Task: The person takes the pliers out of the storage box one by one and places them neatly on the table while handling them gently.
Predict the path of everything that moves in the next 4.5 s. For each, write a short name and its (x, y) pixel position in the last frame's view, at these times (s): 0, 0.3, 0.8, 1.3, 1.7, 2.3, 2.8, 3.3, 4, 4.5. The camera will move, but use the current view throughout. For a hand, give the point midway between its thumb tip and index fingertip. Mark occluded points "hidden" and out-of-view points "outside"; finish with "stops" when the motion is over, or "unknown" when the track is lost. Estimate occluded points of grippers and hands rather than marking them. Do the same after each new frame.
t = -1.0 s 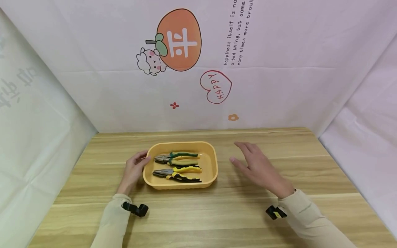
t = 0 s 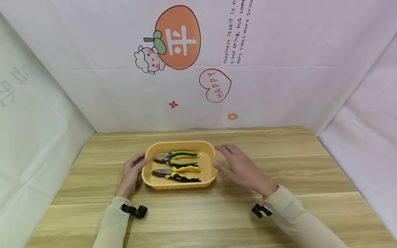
yellow and black needle-nose pliers: (175, 173) (175, 173) (175, 173) (175, 173) (175, 173) (175, 173) (175, 172) (176, 172) (178, 162) (194, 154)
right hand: (217, 156) (209, 159) (194, 167) (188, 173) (188, 173) (186, 174) (184, 175) (184, 175) (187, 166) (200, 159)

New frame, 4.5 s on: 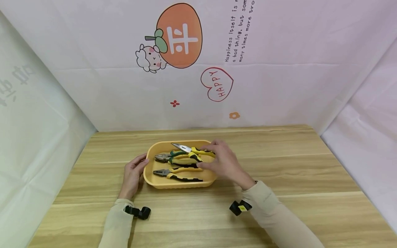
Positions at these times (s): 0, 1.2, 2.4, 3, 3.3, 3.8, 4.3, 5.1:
yellow and black needle-nose pliers: (195, 153) (238, 148) (243, 155) stops
right hand: (202, 158) (243, 152) (247, 159) (246, 160) (245, 161) (245, 161) (246, 157) (236, 154)

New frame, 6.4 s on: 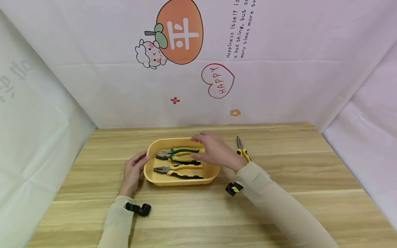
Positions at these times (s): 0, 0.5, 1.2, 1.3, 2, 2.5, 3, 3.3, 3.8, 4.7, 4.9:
right hand: (195, 149) (189, 149) (184, 152) (184, 153) (183, 155) (182, 155) (182, 155) (182, 155) (182, 156) (184, 153) (187, 151)

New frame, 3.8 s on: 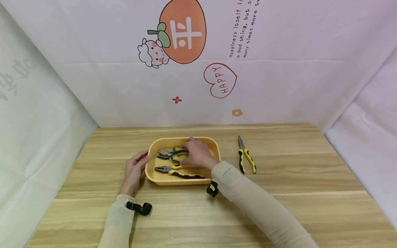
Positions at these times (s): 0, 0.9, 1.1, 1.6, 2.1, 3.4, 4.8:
green and yellow combination pliers: (179, 153) (180, 150) (183, 149) (193, 145) (209, 142) (245, 143) (263, 150)
right hand: (183, 155) (186, 153) (189, 151) (198, 148) (213, 147) (249, 148) (267, 156)

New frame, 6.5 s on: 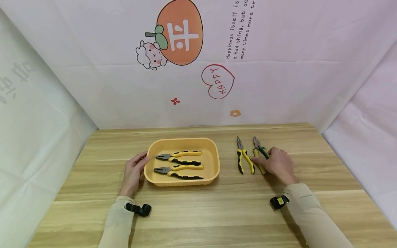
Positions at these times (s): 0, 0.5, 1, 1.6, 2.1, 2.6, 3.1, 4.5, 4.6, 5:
right hand: (265, 159) (265, 160) (265, 156) (265, 152) (257, 150) (245, 151) (233, 152) (198, 159) (196, 159) (191, 160)

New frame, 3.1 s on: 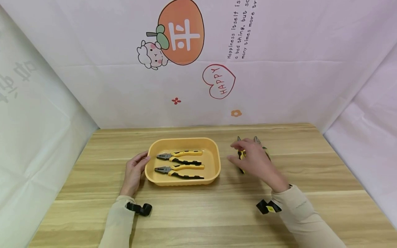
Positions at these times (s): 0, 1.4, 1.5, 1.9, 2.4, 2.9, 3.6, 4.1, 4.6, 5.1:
right hand: (234, 152) (199, 158) (197, 159) (191, 160) (188, 162) (187, 168) (188, 172) stops

